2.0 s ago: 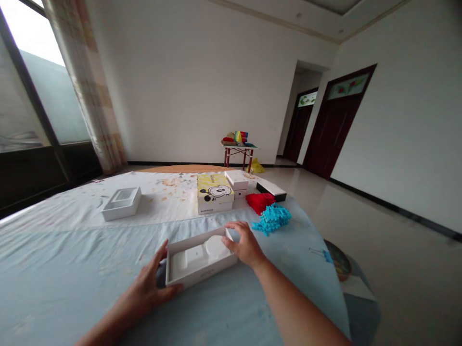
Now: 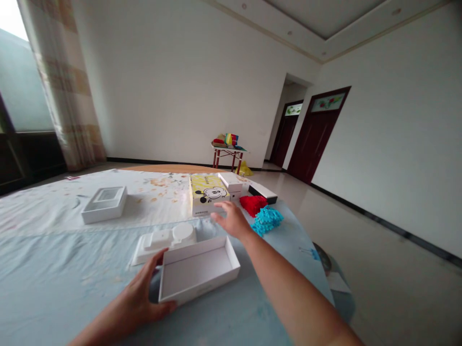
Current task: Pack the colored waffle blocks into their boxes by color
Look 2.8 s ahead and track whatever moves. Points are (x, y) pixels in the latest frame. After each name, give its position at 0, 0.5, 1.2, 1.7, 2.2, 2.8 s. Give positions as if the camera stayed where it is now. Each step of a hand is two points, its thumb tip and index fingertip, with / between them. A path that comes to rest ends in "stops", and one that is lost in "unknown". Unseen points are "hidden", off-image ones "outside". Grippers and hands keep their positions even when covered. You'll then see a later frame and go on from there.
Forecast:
long white open box: (199, 270) (149, 276) stops
pile of blue waffle blocks: (267, 221) (267, 221) (269, 216) (271, 225) (254, 248) (246, 260)
right hand: (213, 215)/(212, 206) (282, 201)/(278, 207) (268, 206)/(266, 209) (266, 215)/(264, 218) (244, 234)/(242, 232) (242, 220)/(240, 219)

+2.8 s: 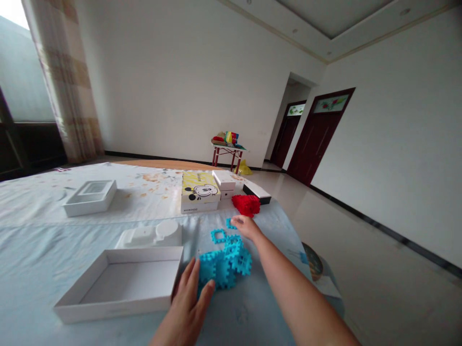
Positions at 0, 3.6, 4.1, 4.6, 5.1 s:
pile of blue waffle blocks: (226, 262) (194, 291) stops
small stack of blue frame waffle blocks: hidden (199, 284) (196, 285) (199, 287) (195, 292)
right hand: (231, 220)/(230, 219) (206, 307)/(190, 271) (205, 306)/(187, 271) (204, 308)/(190, 274) (195, 323)/(183, 282)

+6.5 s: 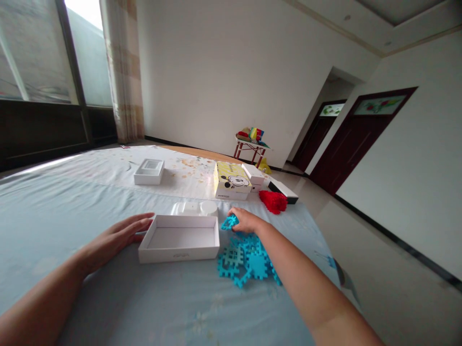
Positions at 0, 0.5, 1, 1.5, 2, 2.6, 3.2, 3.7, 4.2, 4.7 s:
small stack of blue frame waffle blocks: (230, 223) (228, 227) (236, 221) (236, 218) (240, 228) (189, 218) (158, 242) stops
left hand: (146, 222)/(156, 215) (147, 221)/(156, 215) (147, 219)/(156, 215) (148, 221)/(156, 216) (147, 221)/(156, 217) (149, 244)/(162, 215) (150, 266)/(162, 218) (152, 264)/(163, 218) (157, 259)/(164, 217) unknown
right hand: (234, 230)/(228, 217) (225, 240)/(225, 220) (238, 232)/(229, 211) (235, 227)/(233, 211) (235, 237)/(241, 224) (190, 233)/(185, 204) (167, 257)/(155, 239) (179, 244)/(171, 248) (208, 218)/(203, 208) (235, 273)/(230, 245)

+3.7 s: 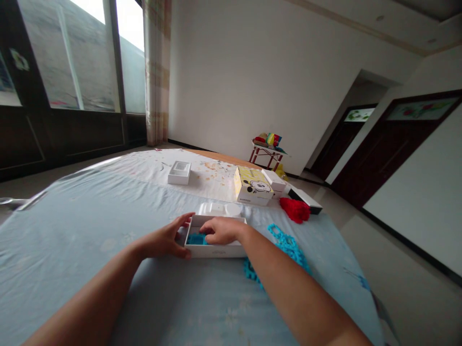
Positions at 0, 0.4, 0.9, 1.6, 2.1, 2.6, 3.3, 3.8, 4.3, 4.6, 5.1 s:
small stack of turquoise lattice waffle blocks: (257, 259) (257, 259) (258, 260) (255, 262) (269, 275) (267, 276) (201, 230) (199, 235) stops
right hand: (210, 240)/(203, 242) (238, 218)/(232, 209) (262, 275)/(255, 247) (258, 274)/(251, 249) (278, 290)/(257, 262) (277, 292)/(255, 266) (198, 245)/(195, 223) (198, 229)/(194, 224) (244, 202)/(235, 199) (284, 218)/(282, 213) (272, 234)/(273, 223)

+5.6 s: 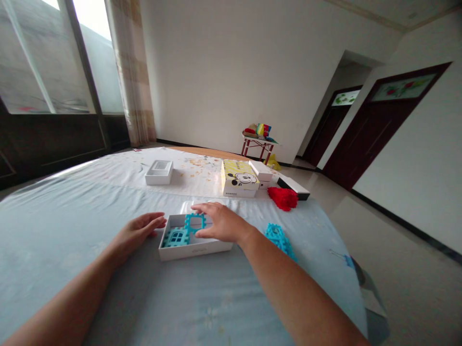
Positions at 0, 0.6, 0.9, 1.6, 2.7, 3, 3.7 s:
blue square frame waffle block: (196, 224) (178, 234) stops
small stack of solid blue waffle blocks: (268, 264) (268, 264) (268, 264) (266, 261) (270, 246) (270, 240) (293, 266)
right hand: (197, 237)/(190, 209) (219, 215)/(219, 200) (273, 219)/(276, 210) (268, 285)/(257, 249) (276, 257)/(263, 232) (277, 252)/(265, 226) (305, 284)/(285, 249)

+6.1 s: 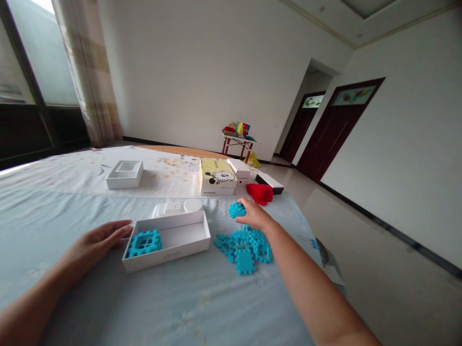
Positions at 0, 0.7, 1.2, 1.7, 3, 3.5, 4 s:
small stack of solid blue waffle blocks: (238, 210) (230, 214) (230, 210) (234, 212) (231, 213) (234, 216) (195, 206)
right hand: (236, 220)/(235, 205) (231, 223)/(225, 208) (226, 217)/(231, 207) (231, 220)/(232, 207) (232, 222)/(224, 209) (233, 223)/(227, 206) (196, 217)/(190, 195)

